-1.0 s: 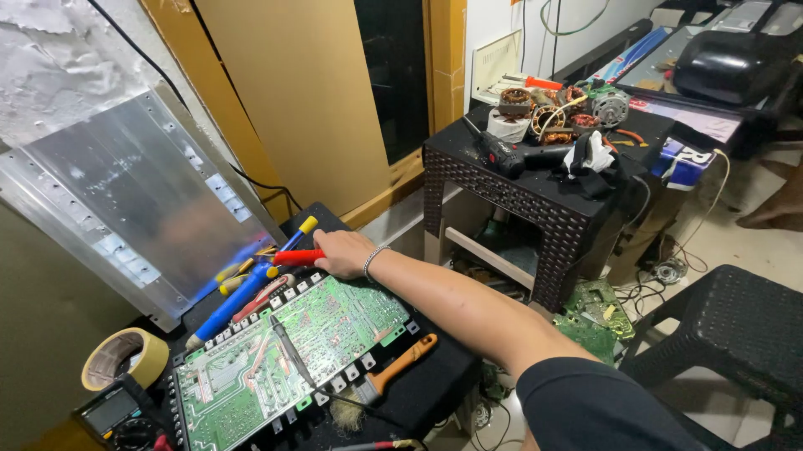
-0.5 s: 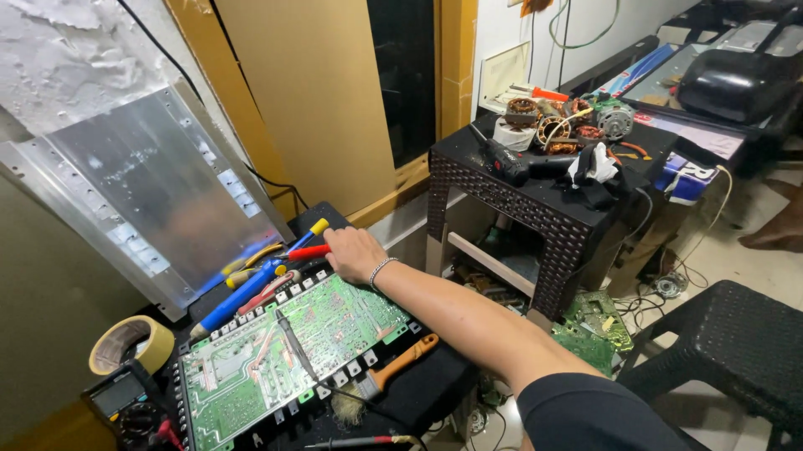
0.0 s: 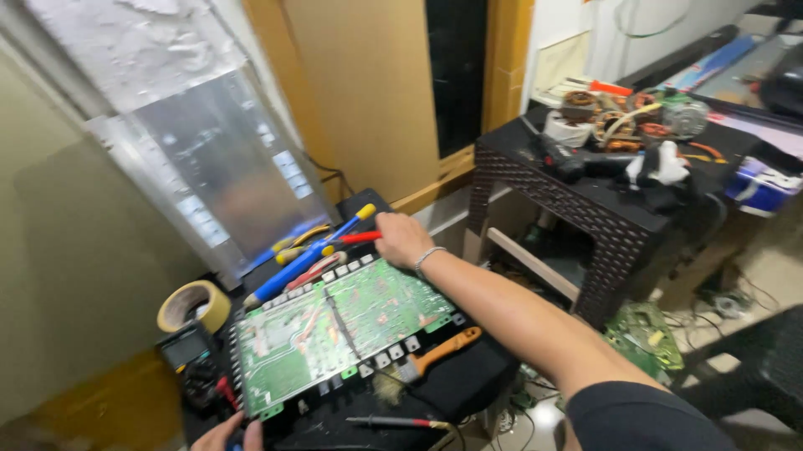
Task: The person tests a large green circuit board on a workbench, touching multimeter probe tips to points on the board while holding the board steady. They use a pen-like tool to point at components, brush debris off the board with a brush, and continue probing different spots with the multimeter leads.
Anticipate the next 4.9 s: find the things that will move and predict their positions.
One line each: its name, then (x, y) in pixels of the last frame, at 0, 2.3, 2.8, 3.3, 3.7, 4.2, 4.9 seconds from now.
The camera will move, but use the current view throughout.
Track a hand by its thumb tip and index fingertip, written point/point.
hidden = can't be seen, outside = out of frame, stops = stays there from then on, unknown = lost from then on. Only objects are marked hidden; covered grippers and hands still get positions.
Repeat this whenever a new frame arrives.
red utility knife: (360, 237) hidden (385, 228) stops
orange-handled paintbrush: (429, 358) (413, 229) (396, 251) (374, 293) (382, 242) (404, 307) (407, 264)
right hand: (381, 238)/(387, 230) (429, 234)/(425, 223) (381, 261)/(387, 250) (363, 298)/(363, 287) (374, 261)/(378, 262) (388, 293)/(408, 289) (386, 266)/(405, 278)

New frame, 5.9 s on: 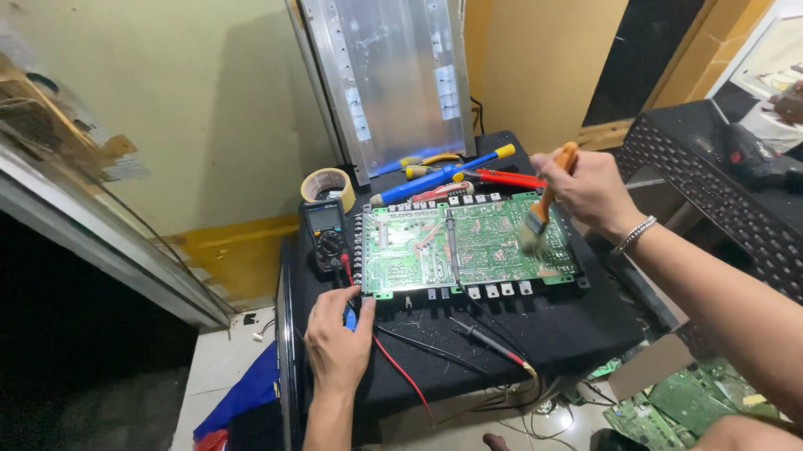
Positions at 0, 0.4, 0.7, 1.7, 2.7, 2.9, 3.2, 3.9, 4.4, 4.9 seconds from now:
orange-handled paintbrush: (547, 198) (480, 180) (480, 187) (487, 193) stops
black multimeter probe: (452, 247) (452, 247) (452, 247) (528, 218) (520, 253) (515, 252) (513, 253) (513, 255) (512, 255) (495, 263)
red multimeter probe: (489, 342) (489, 342) (489, 342) (495, 348) (414, 244) (416, 246) (419, 250) (420, 251) (424, 253) (428, 259)
left hand: (368, 303)/(354, 292) (367, 302)/(352, 288) (363, 301)/(343, 285) (484, 355)/(499, 340) (426, 231)/(427, 222) (434, 239)/(430, 229) (438, 246)/(438, 238) (438, 246)/(437, 240) (440, 247)/(438, 244) (440, 253)/(435, 242)
right hand: (532, 168)/(542, 190) (520, 166)/(508, 170) (501, 213)/(485, 195) (518, 202)/(537, 206) (497, 252)/(489, 242) (493, 255)/(486, 243) (492, 255)/(484, 243) (492, 257)/(483, 245) (489, 258)/(480, 247) (520, 205)/(506, 192)

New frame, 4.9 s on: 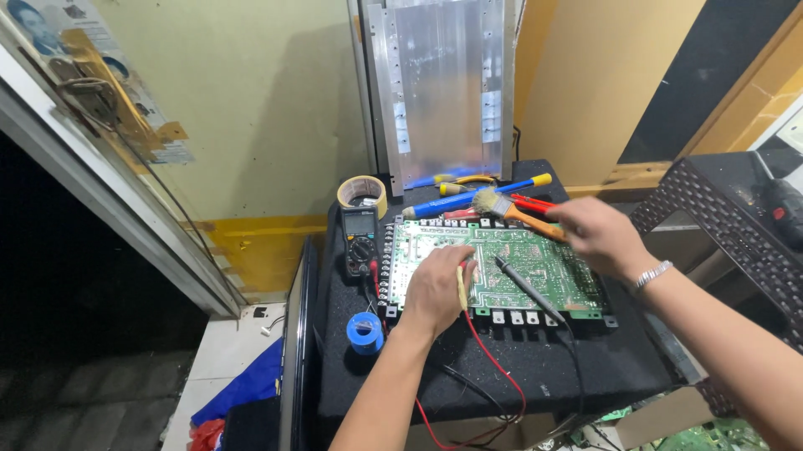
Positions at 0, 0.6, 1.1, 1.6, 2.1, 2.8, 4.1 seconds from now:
red utility knife: (533, 204) (539, 206) (542, 197) (532, 243) (546, 288) (543, 287) (539, 285)
right hand: (561, 231)/(547, 216) (551, 212)/(553, 204) (546, 226)/(558, 200) (519, 241)/(521, 219) (502, 253)/(507, 243) (497, 256)/(502, 247) (497, 257)/(506, 251)

